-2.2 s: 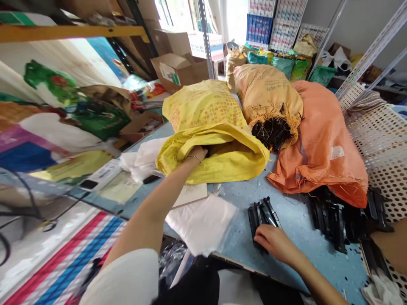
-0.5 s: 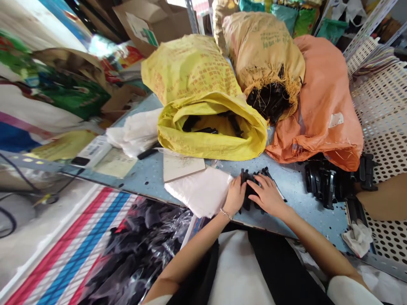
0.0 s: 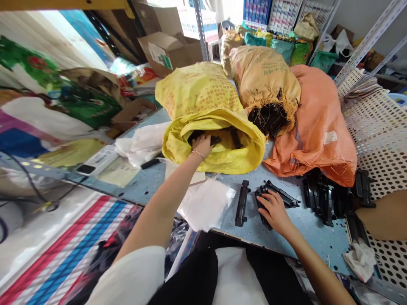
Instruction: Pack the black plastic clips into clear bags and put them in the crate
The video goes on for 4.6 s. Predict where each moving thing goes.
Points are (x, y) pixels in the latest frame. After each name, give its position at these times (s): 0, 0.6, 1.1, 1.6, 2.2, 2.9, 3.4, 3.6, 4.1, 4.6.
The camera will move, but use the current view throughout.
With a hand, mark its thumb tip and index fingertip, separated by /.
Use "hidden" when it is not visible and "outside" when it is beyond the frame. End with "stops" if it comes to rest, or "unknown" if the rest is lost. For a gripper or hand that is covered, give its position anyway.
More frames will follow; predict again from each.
pair of black plastic clips: hidden hidden hidden hidden (235, 139) (240, 206) (241, 211) (233, 203) (237, 204) (245, 213)
pair of black plastic clips: (205, 139) (242, 205) (241, 195) (244, 201) (255, 197) stops
pair of black plastic clips: (242, 203) (242, 203) (242, 203) (242, 203) (242, 203) (242, 203) (242, 203) (242, 203) (270, 202) (266, 201)
pair of black plastic clips: (263, 206) (271, 205) stops
pair of black plastic clips: (282, 195) (282, 195) (282, 195) (274, 192) (281, 203) stops
left hand: (215, 145)/(211, 135) (246, 187)/(251, 187) (242, 179)/(243, 179) (239, 192)/(238, 185) (243, 136)/(238, 135) (243, 201)/(241, 187) (241, 205)/(241, 197) (234, 204)/(232, 192) (239, 193)/(246, 200) (228, 209)/(225, 210)
right hand: (261, 208)/(255, 198) (250, 198)/(254, 191) (240, 220)/(248, 217) (274, 198)/(280, 192) (276, 201)/(274, 196) (249, 191)/(251, 192) (235, 245)/(241, 237) (243, 228)/(244, 225) (272, 203)/(268, 190) (255, 217)/(252, 215)

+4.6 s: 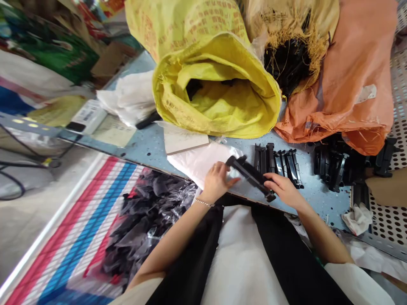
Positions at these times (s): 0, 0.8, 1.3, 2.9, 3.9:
pair of black plastic clips: (252, 177) (240, 156) (242, 159) hidden hidden
pair of black plastic clips: (265, 158) (265, 158) (265, 158) (265, 158) (248, 164)
left hand: (234, 173)/(231, 173) (218, 174)/(220, 175) (225, 171)/(231, 166) unknown
right hand: (263, 182)/(259, 179) (242, 168)/(239, 171) (242, 171)/(238, 171) (261, 168)/(266, 167) (250, 166)/(247, 169)

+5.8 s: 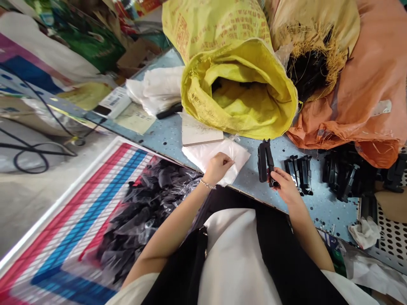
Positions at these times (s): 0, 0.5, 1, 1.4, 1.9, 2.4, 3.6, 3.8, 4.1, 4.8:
pair of black plastic clips: (266, 162) (237, 148) (251, 147) (249, 144) (250, 142) (245, 144) (228, 175) (180, 197) (178, 178) hidden
pair of black plastic clips: (293, 173) (293, 173) (293, 173) (293, 173) (293, 173) (293, 173) (293, 173) (293, 173) (276, 169) (256, 170)
clear plastic bag: (233, 161) (224, 168) (230, 160) (227, 162) (229, 161) (232, 161) (227, 169) (184, 196) (182, 179) hidden
left hand: (233, 161)/(231, 164) (227, 160)/(222, 155) (232, 155)/(229, 162) (224, 160)/(220, 159) (230, 156)/(232, 156) (230, 158)/(230, 158) (229, 198)/(236, 182) (181, 202)/(182, 188) (183, 179)/(185, 175) (230, 160)/(229, 164)
right hand: (269, 172)/(267, 174) (241, 153)/(241, 156) (257, 153)/(253, 154) (252, 152)/(251, 153) (254, 151)/(254, 153) (249, 152)/(250, 155) (245, 187)/(235, 185) (265, 177)/(262, 171) (278, 176)/(278, 173) (259, 178)/(256, 174)

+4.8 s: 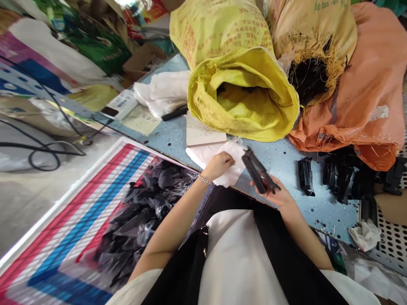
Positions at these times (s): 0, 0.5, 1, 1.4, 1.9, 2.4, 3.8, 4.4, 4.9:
pair of black plastic clips: (259, 171) (249, 173) (248, 171) (243, 172) (242, 173) hidden hidden hidden hidden
pair of black plastic clips: (306, 176) (306, 176) (306, 176) (306, 176) (306, 176) (305, 165) (250, 177) (240, 168) (143, 181)
clear plastic bag: (233, 163) (229, 165) (230, 165) (229, 169) (241, 168) (190, 197) hidden hidden hidden
clear plastic bag: hidden hidden hidden hidden hidden hidden (235, 169) (242, 166) (145, 180)
left hand: (233, 161)/(232, 165) (223, 160)/(231, 159) (221, 163)/(229, 150) (221, 171)/(231, 152) (247, 199)/(259, 186) (197, 192)/(197, 195) (230, 170)/(241, 160) (242, 194)/(258, 185) (173, 195)/(178, 191)
right hand: (261, 179)/(258, 175) (252, 179)/(248, 180) (251, 179)/(246, 180) (246, 177)/(239, 177) (245, 184)/(242, 182) (298, 173)/(301, 168) (252, 184)/(245, 183) (251, 181)/(249, 183) (241, 189)/(240, 184)

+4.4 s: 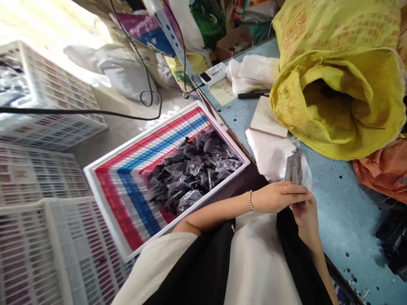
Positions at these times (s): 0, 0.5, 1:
pair of black plastic clips: (294, 172) (212, 143) hidden
clear plastic bag: (296, 171) (211, 143) hidden
left hand: (289, 197)/(310, 198) (224, 165)/(228, 164) (283, 140)/(288, 128)
right hand: (298, 190)/(294, 190) (289, 193)/(285, 186) (308, 180)/(301, 176)

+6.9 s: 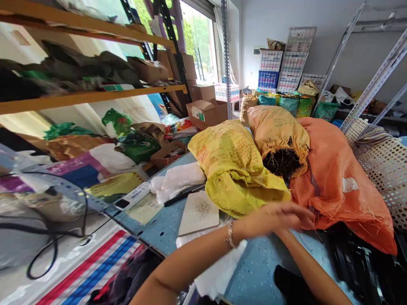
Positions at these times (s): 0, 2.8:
yellow woven sack: (234, 168) (226, 174)
left hand: (292, 222)/(297, 212) (235, 190)/(223, 200)
right hand: (266, 209)/(261, 208) (251, 156)/(249, 156)

